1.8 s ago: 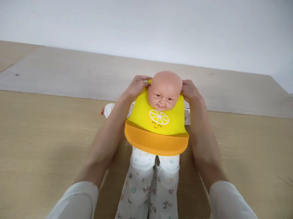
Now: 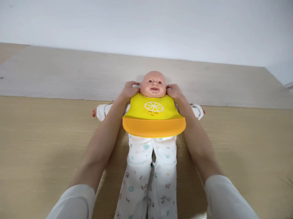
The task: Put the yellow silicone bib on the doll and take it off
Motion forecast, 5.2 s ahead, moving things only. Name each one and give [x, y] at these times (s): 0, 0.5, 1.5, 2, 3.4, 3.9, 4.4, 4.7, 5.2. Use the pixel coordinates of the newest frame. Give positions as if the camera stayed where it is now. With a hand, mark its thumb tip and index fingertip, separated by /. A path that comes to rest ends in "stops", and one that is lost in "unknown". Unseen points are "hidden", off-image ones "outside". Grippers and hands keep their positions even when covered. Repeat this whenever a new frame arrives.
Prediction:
left hand: [140, 91]/[141, 85] [130, 99]/[133, 98] [134, 165]/[126, 144] outside [105, 190]/[102, 203] [99, 109]/[98, 113] [102, 104]/[100, 108] [102, 101]/[100, 105] unknown
right hand: [165, 92]/[162, 92] [174, 119]/[175, 109] [180, 153]/[181, 131] outside/[182, 199] [203, 159]/[200, 158] [200, 108]/[200, 111] [201, 106]/[203, 108] [201, 103]/[203, 105] [202, 113]/[205, 117]

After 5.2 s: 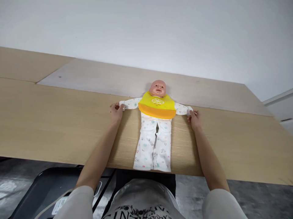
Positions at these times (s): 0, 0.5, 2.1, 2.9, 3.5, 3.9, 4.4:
right hand: [190, 109]/[192, 112] [192, 113]/[194, 112] [171, 120]/[171, 117] [167, 169]/[165, 169] [180, 130]/[179, 131] [180, 102]/[178, 104] [165, 93]/[163, 95]

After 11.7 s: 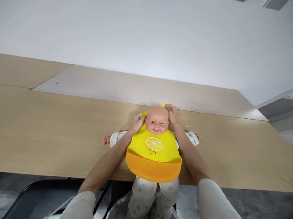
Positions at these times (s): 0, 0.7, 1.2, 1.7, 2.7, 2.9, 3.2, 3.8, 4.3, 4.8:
baby doll in white patterned pajamas: [155, 164] [156, 162] [156, 162] [156, 162] [156, 162] [156, 162] [156, 162] [157, 161] [157, 160] [160, 157]
yellow silicone bib with orange pocket: [154, 152] [154, 149] [153, 146] [157, 157] [227, 153] [232, 153] [230, 153] stops
left hand: [146, 116]/[148, 118] [145, 118]/[148, 120] [145, 114]/[142, 114] [177, 139]/[172, 129] [143, 149]/[137, 161] unknown
right hand: [166, 104]/[167, 110] [166, 108]/[166, 112] [172, 103]/[174, 109] [161, 136]/[162, 135] unknown

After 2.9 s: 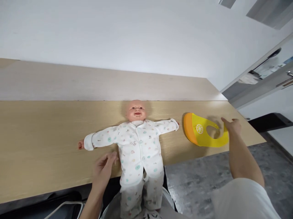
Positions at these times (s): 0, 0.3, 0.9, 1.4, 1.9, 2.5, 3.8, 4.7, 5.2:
baby doll in white patterned pajamas: [140, 152] [140, 152] [141, 152] [142, 151] [143, 148] [142, 110] [135, 108] stops
right hand: [221, 121]/[233, 121] [225, 125]/[232, 123] [176, 129]/[176, 132] [146, 106]/[143, 113] unknown

